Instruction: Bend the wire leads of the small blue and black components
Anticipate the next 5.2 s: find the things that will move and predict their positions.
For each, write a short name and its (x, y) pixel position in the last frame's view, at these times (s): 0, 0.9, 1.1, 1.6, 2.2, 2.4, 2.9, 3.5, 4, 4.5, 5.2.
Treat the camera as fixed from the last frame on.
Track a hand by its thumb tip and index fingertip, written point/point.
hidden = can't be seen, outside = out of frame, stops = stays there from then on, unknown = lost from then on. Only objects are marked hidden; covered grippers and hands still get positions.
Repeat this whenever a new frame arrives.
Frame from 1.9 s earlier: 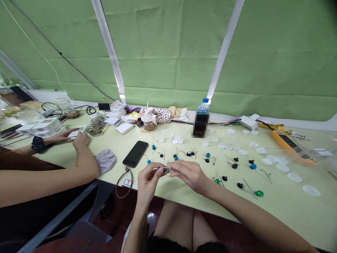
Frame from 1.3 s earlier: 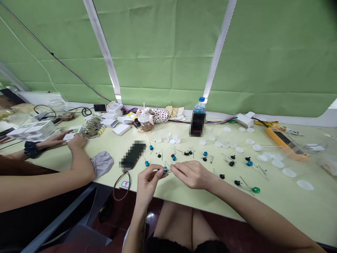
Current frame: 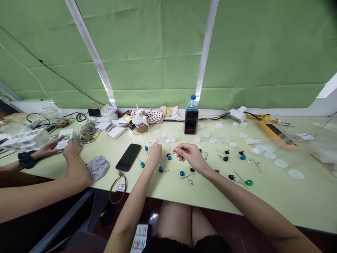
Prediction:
blue and black component with wire leads: hidden (147, 154) (148, 163) hidden hidden hidden (154, 158) stops
blue and black component with wire leads: (146, 148) (146, 148) (146, 148) (146, 148) (146, 148) (146, 148) (146, 148) (145, 149) (142, 148) (118, 149) (119, 163)
left hand: (157, 150)/(158, 151) (148, 156)/(151, 148) (149, 164)/(151, 159) (153, 163)/(158, 158) (153, 161)/(156, 158) (152, 163)/(156, 160) (128, 173)/(128, 169) (144, 151)/(145, 147) (144, 147)/(144, 147) (115, 148)/(119, 143) (119, 164)/(120, 159)
right hand: (176, 149)/(175, 153) (160, 149)/(161, 149) (156, 150)/(158, 148) (160, 148)/(159, 150) (154, 157)/(152, 160) (154, 156)/(152, 157) (154, 157)/(152, 158) (149, 150)/(149, 152) (146, 145)/(145, 147) (144, 150)/(145, 147) (146, 144)/(144, 146)

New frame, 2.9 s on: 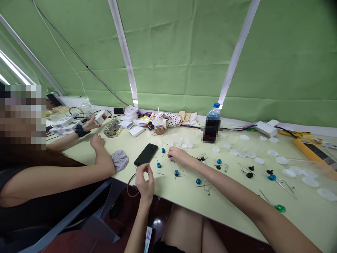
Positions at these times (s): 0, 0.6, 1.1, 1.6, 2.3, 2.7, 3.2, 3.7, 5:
blue and black component with wire leads: (163, 150) (163, 150) (161, 148) (142, 145) (144, 157) (156, 155) (159, 157) (159, 164) (161, 162)
left hand: (149, 168)/(150, 165) (162, 151)/(163, 147) (163, 147)/(163, 147) (141, 143)/(144, 140) (146, 158)/(146, 154) (160, 159)/(158, 154) (163, 158)/(161, 156) (159, 161)/(163, 159) (166, 166)/(163, 162)
right hand: (171, 159)/(169, 159) (168, 151)/(167, 153) (166, 145)/(164, 147) (162, 150)/(163, 148) (166, 145)/(163, 146) (173, 134)/(173, 134) (160, 151)/(163, 153) (156, 151)/(161, 155) (166, 161)/(168, 168)

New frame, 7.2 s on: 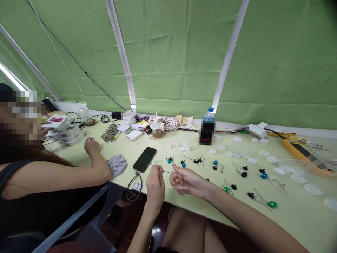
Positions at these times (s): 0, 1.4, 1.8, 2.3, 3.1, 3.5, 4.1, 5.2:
blue and black component with wire leads: hidden hidden hidden hidden hidden (147, 146) (154, 152) (151, 149)
left hand: (161, 170)/(164, 173) (157, 171)/(160, 177) (159, 171)/(161, 179) (160, 170)/(163, 178) (160, 167)/(163, 174) (154, 143)/(154, 148) (160, 150)/(161, 151) (155, 146)/(155, 148)
right hand: (172, 164)/(173, 185) (170, 168)/(169, 189) (168, 181)/(167, 183) (168, 179)/(166, 180) (169, 168)/(164, 175) (166, 149)/(166, 152) (161, 153)/(163, 151) (158, 150)/(157, 152)

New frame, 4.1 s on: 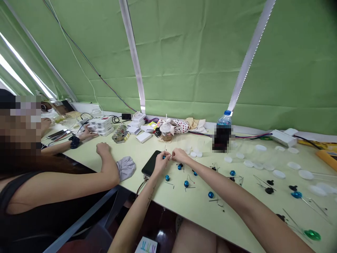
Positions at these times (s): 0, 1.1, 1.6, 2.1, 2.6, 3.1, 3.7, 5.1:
left hand: (171, 155)/(171, 156) (166, 151)/(165, 153) (162, 149)/(165, 152) (162, 150)/(166, 155) (167, 152)/(169, 158) (156, 150)/(158, 149) (155, 150)/(164, 149) (168, 153)/(169, 154)
right hand: (171, 157)/(173, 156) (168, 155)/(168, 157) (170, 159)/(172, 157) (170, 160)/(173, 159) (168, 149)/(167, 152) (168, 155)/(170, 156) (163, 155)/(161, 155) (170, 155)/(166, 152)

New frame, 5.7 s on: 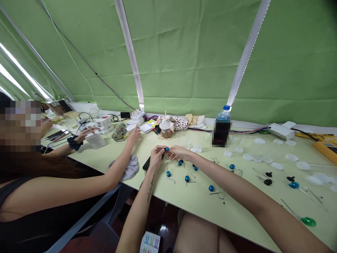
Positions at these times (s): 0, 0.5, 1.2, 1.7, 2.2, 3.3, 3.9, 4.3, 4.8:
right hand: (166, 151)/(167, 155) (168, 145)/(169, 154) (167, 142)/(168, 149) (167, 149)/(169, 151) (166, 145)/(169, 148) (165, 146)/(168, 148) (167, 146)/(169, 152) (166, 145)/(169, 152) (164, 149)/(167, 150)

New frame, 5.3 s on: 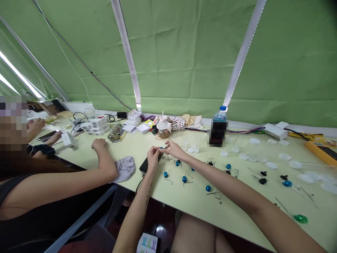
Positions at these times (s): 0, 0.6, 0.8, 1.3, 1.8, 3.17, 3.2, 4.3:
blue and black component with wire leads: (161, 149) (163, 153) (163, 153) (164, 151) (160, 150) (168, 159) stops
blue component with wire leads: (165, 174) (165, 174) (165, 174) (165, 174) (165, 174) (165, 174) (165, 174) (158, 183)
left hand: (161, 149)/(161, 150) (163, 148)/(162, 156) (164, 148)/(161, 157) (165, 148)/(164, 157) (160, 147)/(161, 155) (164, 161)/(166, 159) (163, 160)/(165, 159) (156, 181)/(159, 179)
right hand: (162, 149)/(165, 148) (168, 151)/(164, 153) (167, 152)/(165, 154) (171, 151)/(167, 152) (168, 149)/(164, 148) (192, 169)/(187, 171) (197, 177)/(191, 178) (175, 190)/(171, 187)

